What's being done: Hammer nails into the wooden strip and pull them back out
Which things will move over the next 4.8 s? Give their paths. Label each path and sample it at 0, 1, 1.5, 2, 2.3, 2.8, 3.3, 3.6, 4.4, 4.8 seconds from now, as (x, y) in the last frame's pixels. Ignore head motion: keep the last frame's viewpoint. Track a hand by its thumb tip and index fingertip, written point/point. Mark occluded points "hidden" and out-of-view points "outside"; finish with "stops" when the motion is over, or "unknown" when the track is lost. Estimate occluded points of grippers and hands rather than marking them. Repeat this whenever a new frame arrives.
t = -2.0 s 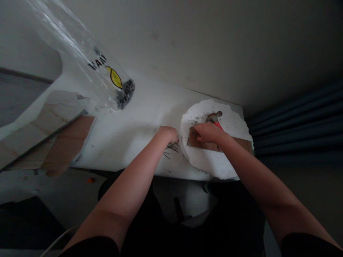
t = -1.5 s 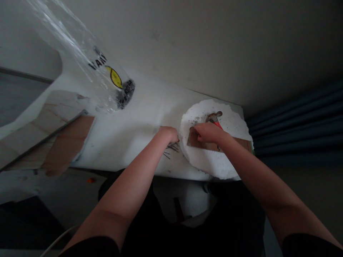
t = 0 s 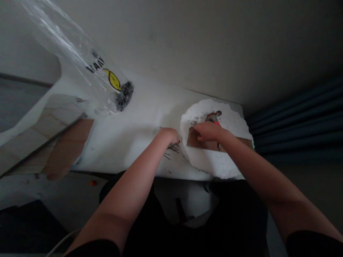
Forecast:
left hand: (179, 142)/(176, 140) (179, 142)/(176, 140) (180, 143)/(176, 140) (179, 143)/(176, 140) (179, 143)/(176, 140) (179, 141)/(176, 139) (170, 132)/(167, 129) (173, 133)/(171, 130) (180, 135)/(173, 132) (180, 136)/(173, 132)
right hand: (199, 137)/(198, 134) (199, 137)/(197, 134) (199, 138)/(197, 134) (199, 137)/(197, 134) (200, 137)/(199, 134) (205, 128)/(206, 130) (193, 126)/(193, 127) (205, 135)/(203, 135) (198, 136)/(198, 135) (197, 137)/(197, 135)

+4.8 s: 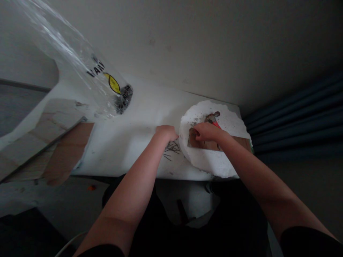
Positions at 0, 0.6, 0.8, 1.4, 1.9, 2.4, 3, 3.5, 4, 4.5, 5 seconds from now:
right hand: (197, 137)/(197, 135) (198, 137)/(197, 135) (198, 137)/(196, 135) (197, 137)/(196, 134) (197, 138)/(196, 134) (196, 138)/(195, 133) (197, 137)/(195, 134) (197, 137)/(195, 134) (197, 136)/(195, 133) (197, 136)/(196, 134) (202, 132)/(201, 132)

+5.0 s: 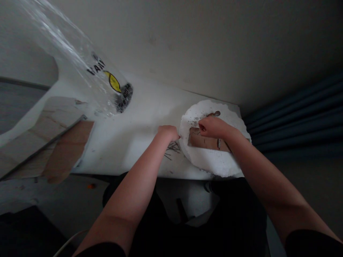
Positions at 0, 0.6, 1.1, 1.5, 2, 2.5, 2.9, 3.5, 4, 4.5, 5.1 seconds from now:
left hand: (181, 137)/(175, 134) (172, 134)/(170, 130) (179, 136)/(174, 133) (181, 138)/(176, 134) (180, 138)/(176, 133) (181, 138)/(177, 134) (181, 138)/(177, 135) (182, 138)/(177, 134) (182, 138)/(178, 135) (173, 136)/(171, 133) (172, 137)/(172, 134)
right hand: (202, 132)/(201, 131) (193, 124)/(193, 123) (197, 135)/(197, 135) (196, 135)/(196, 134) (195, 136)/(195, 134) (195, 136)/(194, 132) (195, 136)/(195, 134) (196, 135)/(195, 133) (197, 134)/(197, 134) (182, 147)/(181, 148) (197, 135)/(196, 134)

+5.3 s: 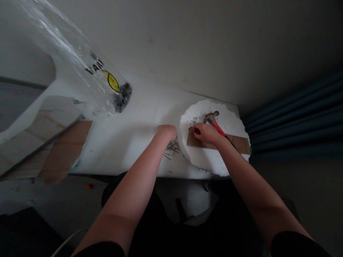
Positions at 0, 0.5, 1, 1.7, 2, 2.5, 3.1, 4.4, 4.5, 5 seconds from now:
left hand: (172, 138)/(172, 133) (173, 138)/(173, 134) (174, 138)/(174, 135) (176, 139)/(175, 136) (175, 138)/(176, 135) (175, 139)/(174, 136) (176, 138)/(175, 135) (177, 135)/(173, 133) stops

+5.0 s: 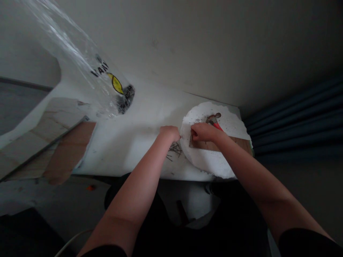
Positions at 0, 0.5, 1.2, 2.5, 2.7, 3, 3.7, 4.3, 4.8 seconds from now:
claw hammer with red and black handle: (218, 126) (218, 126) (218, 126) (218, 126) (218, 126) (218, 126) (218, 126) (218, 126) (238, 141)
left hand: (182, 138)/(176, 134) (182, 138)/(177, 135) (182, 138)/(177, 134) (183, 139)/(178, 135) (183, 138)/(178, 135) (181, 138)/(176, 135) (173, 126)/(171, 125) (167, 151)/(166, 143) (170, 151)/(171, 149)
right hand: (195, 137)/(194, 135) (195, 136)/(194, 135) (194, 137)/(193, 134) (194, 136)/(193, 133) (196, 135)/(195, 134) (199, 132)/(201, 133) (172, 159)/(172, 159) (227, 156)/(220, 149) (218, 134)/(220, 128)

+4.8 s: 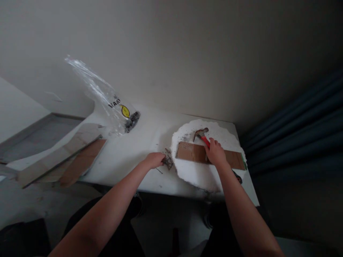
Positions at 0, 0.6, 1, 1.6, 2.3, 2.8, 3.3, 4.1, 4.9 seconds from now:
claw hammer with red and black handle: (213, 149) (216, 151) (215, 150) (215, 151) (216, 151) (216, 151) (216, 150) (209, 144) (206, 152)
small metal nail: hidden hidden (173, 138) (181, 143) stops
left hand: (162, 164)/(164, 162) (159, 153)/(160, 153) (174, 141)/(174, 141) (180, 144)/(182, 144) (182, 145)/(183, 144) (183, 145)/(183, 145) (183, 145)/(183, 145) (182, 145)/(182, 145) (182, 146)/(179, 149)
right hand: (206, 146)/(209, 141) (207, 148)/(209, 143) (207, 147)/(210, 143) (207, 149)/(210, 145) (207, 149)/(210, 145) (210, 147)/(212, 146) (211, 145)/(212, 145) (207, 145)/(205, 147) (204, 153)/(203, 151)

